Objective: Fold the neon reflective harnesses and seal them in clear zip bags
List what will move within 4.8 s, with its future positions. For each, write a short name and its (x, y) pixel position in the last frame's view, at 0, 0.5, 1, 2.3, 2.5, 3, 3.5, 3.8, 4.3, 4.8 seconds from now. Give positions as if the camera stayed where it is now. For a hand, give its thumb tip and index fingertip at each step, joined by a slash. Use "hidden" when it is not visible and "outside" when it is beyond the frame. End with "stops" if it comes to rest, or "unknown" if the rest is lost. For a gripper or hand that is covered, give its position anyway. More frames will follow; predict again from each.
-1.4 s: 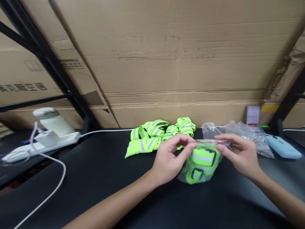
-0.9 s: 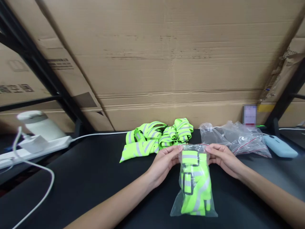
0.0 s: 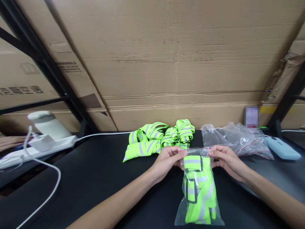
neon harness in clear zip bag: (199, 188) (202, 194) (199, 197) (199, 197) (197, 198) (195, 200) (196, 201) (196, 202) (197, 202) (198, 203)
left hand: (190, 152)/(186, 158) (192, 160)/(185, 167) (192, 162)/(182, 174) (192, 164)/(180, 173) (194, 164)/(188, 173) (196, 172)/(192, 173) (197, 172)/(194, 173) (196, 172)/(193, 173) (197, 174)/(194, 173) (199, 172)/(195, 173)
right hand: (208, 151)/(212, 157) (205, 157)/(207, 164) (204, 161)/(205, 167) (205, 160)/(207, 167) (203, 162)/(203, 169) (199, 163)/(198, 171) (199, 166)/(198, 170) (199, 165)/(199, 172) (198, 166)/(197, 171) (198, 167)/(196, 171)

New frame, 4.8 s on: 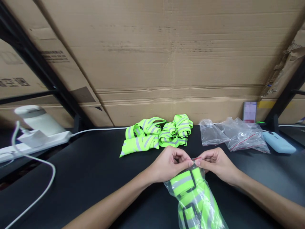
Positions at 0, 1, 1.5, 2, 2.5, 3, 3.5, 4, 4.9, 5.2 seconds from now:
neon harness in clear zip bag: (195, 196) (198, 196) (198, 195) (197, 197) (198, 201) (195, 192) (193, 184) (187, 170) (196, 129) (191, 132)
left hand: (196, 166)/(192, 168) (198, 167)/(193, 169) (198, 167)/(180, 172) (199, 168)/(185, 178) (196, 164)/(184, 174) (192, 156)/(182, 166) (186, 146)/(181, 157) (178, 143)/(173, 154) (190, 163)/(180, 175) (184, 153)/(175, 164)
right hand: (195, 162)/(194, 165) (196, 163)/(196, 167) (196, 160)/(195, 163) (196, 163)/(194, 166) (193, 168)/(189, 173) (194, 167)/(190, 166) (197, 168)/(189, 159) (198, 171)/(195, 166) (213, 126)/(208, 123) (210, 131)/(209, 131)

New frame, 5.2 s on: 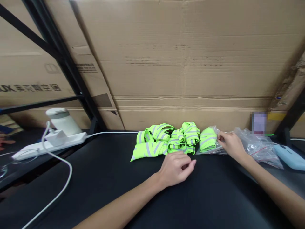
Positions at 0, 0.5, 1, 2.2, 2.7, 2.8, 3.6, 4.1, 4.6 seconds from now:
neon reflective harness with black buckle: (191, 134) (191, 134) (192, 132) (199, 140) (206, 118) (210, 118) (198, 158) (194, 159) (197, 167)
left hand: (195, 161)/(186, 172) (180, 153)/(188, 144) (194, 145)/(198, 139) (192, 144)/(187, 132) (189, 145)/(184, 127) (189, 148)/(184, 127) (167, 165)/(164, 177) (165, 177)/(167, 162) (154, 172)/(145, 177)
right hand: (219, 140)/(217, 140) (225, 140)/(220, 140) (215, 142)/(221, 147) (206, 147)/(203, 136) (207, 90)/(208, 88) (209, 74)/(211, 69) (194, 113)/(201, 113) (230, 175)/(224, 158) (251, 187)/(251, 183)

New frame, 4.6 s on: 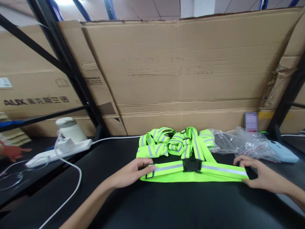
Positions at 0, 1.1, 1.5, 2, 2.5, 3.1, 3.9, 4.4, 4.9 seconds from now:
neon reflective harness with black buckle: (193, 163) (198, 172) (197, 176) (196, 177) (195, 175) (202, 167) (196, 162) (196, 165) (198, 167)
left hand: (156, 169)/(148, 174) (157, 168)/(144, 179) (157, 174)/(143, 185) (144, 204)/(153, 179) (172, 167)/(176, 152) (214, 192)/(203, 187) (202, 221)/(210, 203) (182, 201)/(191, 186) (191, 191)/(195, 178)
right hand: (242, 178)/(241, 175) (252, 172)/(254, 183) (248, 192)/(258, 199) (253, 207)/(240, 184) (247, 187)/(241, 166) (225, 174)/(223, 152) (189, 190)/(180, 169) (192, 182)/(185, 169) (209, 192)/(201, 182)

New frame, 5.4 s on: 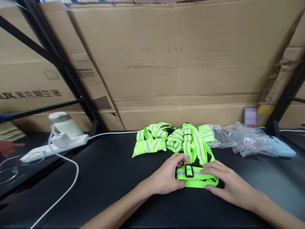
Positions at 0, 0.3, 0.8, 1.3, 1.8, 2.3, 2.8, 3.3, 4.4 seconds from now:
neon reflective harness with black buckle: (196, 161) (196, 162) (196, 164) (199, 168) (199, 179) (199, 177) (199, 171) (197, 166) (197, 168)
left hand: (182, 184)/(188, 167) (185, 186)/(192, 165) (191, 199)/(195, 179) (190, 185)/(195, 179) (193, 173)/(186, 189) (186, 167)/(191, 158) (190, 157)/(192, 141) (183, 130)/(187, 128) (199, 138)/(195, 132)
right hand: (207, 187)/(200, 176) (209, 188)/(200, 176) (209, 192)/(194, 183) (213, 193)/(204, 179) (209, 186)/(203, 175) (212, 190)/(204, 181) (211, 207)/(204, 186) (209, 199)/(201, 191) (203, 179)/(208, 188)

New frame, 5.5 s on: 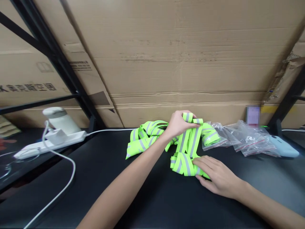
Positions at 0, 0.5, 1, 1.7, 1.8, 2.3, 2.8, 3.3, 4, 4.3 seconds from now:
neon reflective harness with black buckle: (190, 150) (199, 151) (209, 164) (201, 160) (201, 161) (198, 158) (196, 157) (197, 158) (192, 159) (192, 158)
left hand: (200, 126)/(196, 120) (211, 137)/(208, 132) (208, 164)/(213, 160) (191, 169)/(205, 165) (190, 167)/(205, 164) (186, 145)/(186, 129) (188, 146)/(192, 145) (190, 150)/(196, 137) (190, 145)/(188, 131) (189, 144)/(187, 133)
right hand: (199, 174)/(192, 165) (205, 156)/(207, 149) (204, 153)/(200, 153) (209, 155)/(199, 147) (208, 155)/(199, 155) (202, 176)/(200, 161) (204, 168)/(197, 161) (203, 167)/(197, 162) (198, 172)/(194, 167) (199, 172)/(194, 168)

